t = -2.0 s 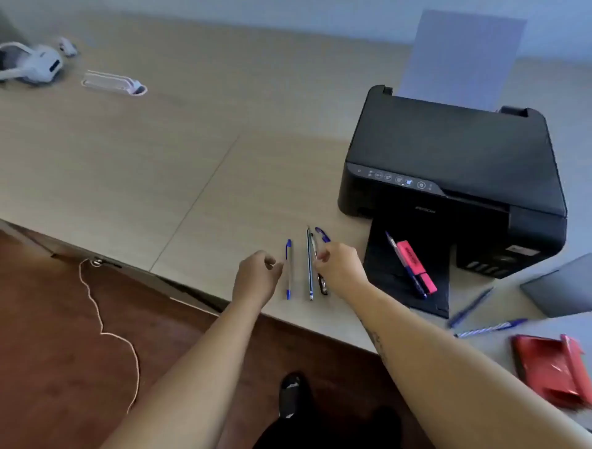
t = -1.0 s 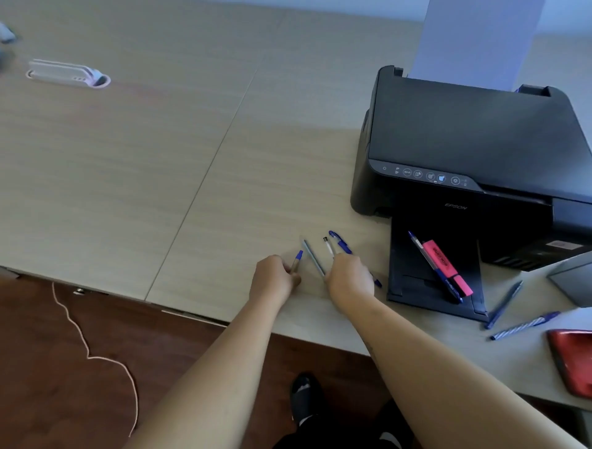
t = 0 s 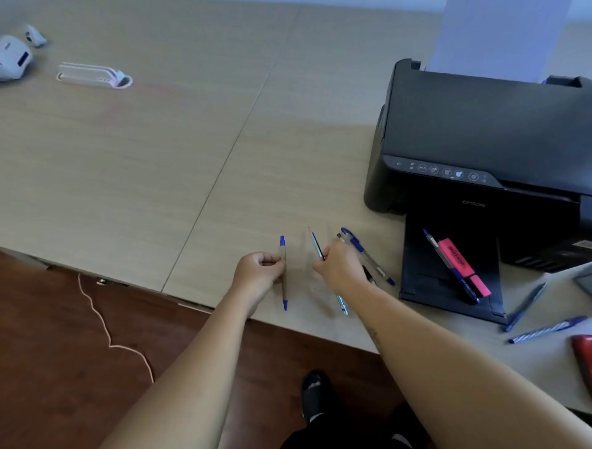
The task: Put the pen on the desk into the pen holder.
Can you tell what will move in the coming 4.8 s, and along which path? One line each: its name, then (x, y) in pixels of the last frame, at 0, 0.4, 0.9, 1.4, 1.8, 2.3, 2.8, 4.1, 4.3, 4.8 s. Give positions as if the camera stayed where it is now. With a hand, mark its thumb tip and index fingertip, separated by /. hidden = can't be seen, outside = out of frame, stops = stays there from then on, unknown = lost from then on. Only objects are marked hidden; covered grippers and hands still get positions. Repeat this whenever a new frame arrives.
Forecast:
tan pen with blue cap: (284, 272) (380, 199) outside outside stops
blue striped pencil: (327, 271) (440, 193) outside outside outside outside stops
clear pen with black grip: (361, 266) (361, 266) (361, 266) (361, 266) (361, 266) (361, 266) (361, 263) (535, 140) outside outside
clear gel pen with blue cap: (367, 256) (367, 256) (367, 256) (367, 256) (367, 256) (367, 256) (368, 254) outside outside outside
left hand: (284, 264)/(283, 264) (392, 193)/(381, 194) outside outside outside (469, 270)/(467, 272) (360, 255)/(351, 265) (546, 140)/(529, 145) outside outside
right hand: (321, 263)/(324, 264) (436, 184)/(440, 182) outside outside outside (540, 260)/(541, 272) (388, 251)/(384, 253) outside outside outside

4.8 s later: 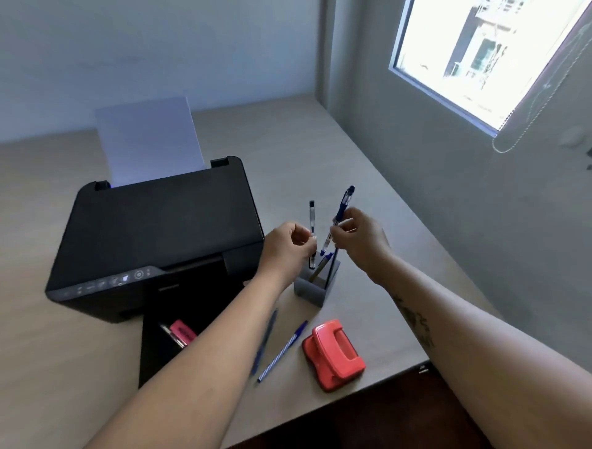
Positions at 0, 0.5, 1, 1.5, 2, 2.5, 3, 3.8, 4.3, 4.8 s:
clear pen with black grip: (313, 235) (324, 267) hidden hidden hidden hidden hidden hidden hidden hidden
clear gel pen with blue cap: (337, 220) (332, 260) hidden hidden hidden hidden hidden hidden hidden hidden
blue and white ballpoint pen: (176, 339) (176, 339) (176, 339) (176, 339) (184, 343) (196, 343) (207, 341) (312, 262) (321, 268) hidden
pink highlighter: (186, 334) (186, 334) (186, 334) (186, 334) (199, 336) (229, 341) (267, 321) (329, 272) (323, 277) (323, 277)
left hand: (316, 237)/(311, 237) (315, 258)/(312, 259) (275, 301)/(271, 305) (166, 336)/(163, 349) (178, 331)/(174, 337) (196, 329)/(187, 330) (210, 329)/(206, 332) (313, 259)/(309, 257) (288, 294)/(285, 298) (267, 333)/(261, 336)
right hand: (334, 228)/(334, 222) (338, 256)/(346, 251) (289, 259)/(293, 267) (203, 337)/(207, 335) (206, 349)/(214, 339) (239, 355)/(244, 339) (272, 323)/(269, 317) (331, 268)/(334, 260) (336, 279)/(342, 273) (286, 350)/(288, 352)

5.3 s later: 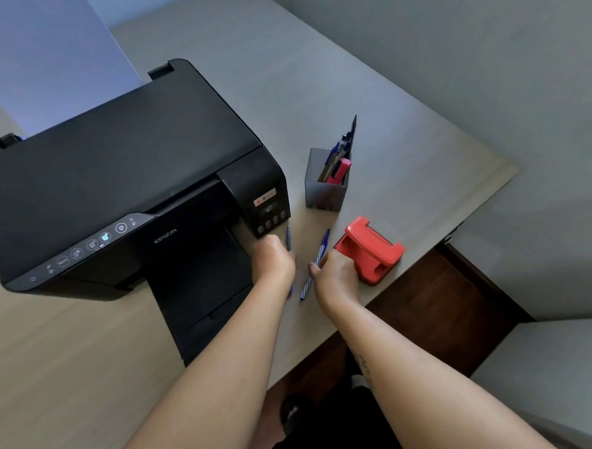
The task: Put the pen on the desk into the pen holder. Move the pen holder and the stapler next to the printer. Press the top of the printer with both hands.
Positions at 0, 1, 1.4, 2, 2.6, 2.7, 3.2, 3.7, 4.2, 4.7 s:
translucent blue pen: (290, 259) (324, 139) (330, 137) hidden hidden hidden hidden hidden hidden hidden
blue and white striped pen: (314, 265) (370, 133) (348, 145) hidden hidden hidden hidden hidden hidden hidden
gray mesh pen holder: (327, 181) (327, 181) (327, 181) (331, 177) (327, 179) (327, 176) (307, 156) (296, 147) (304, 138) (295, 140)
red hole punch (stapler): (369, 250) (369, 250) (369, 250) (369, 250) (372, 236) (377, 222) (366, 154) (344, 142) (339, 144) (339, 144)
left hand: (291, 250)/(286, 252) (325, 144)/(319, 143) (324, 151)/(318, 152) (335, 184)/(326, 180) (323, 187)/(326, 186) (325, 184)/(327, 184) (314, 157)/(314, 160) (300, 151)/(304, 154) (312, 125)/(301, 130) (175, 149)/(143, 138)
right hand: (311, 262)/(320, 264) (360, 141)/(367, 140) (347, 159)/(349, 157) (357, 208)/(366, 204) (346, 224)/(369, 223) (354, 214)/(376, 210) (352, 155)/(342, 137) (333, 141)/(323, 128) (328, 132)/(318, 97) (248, 77)/(244, 58)

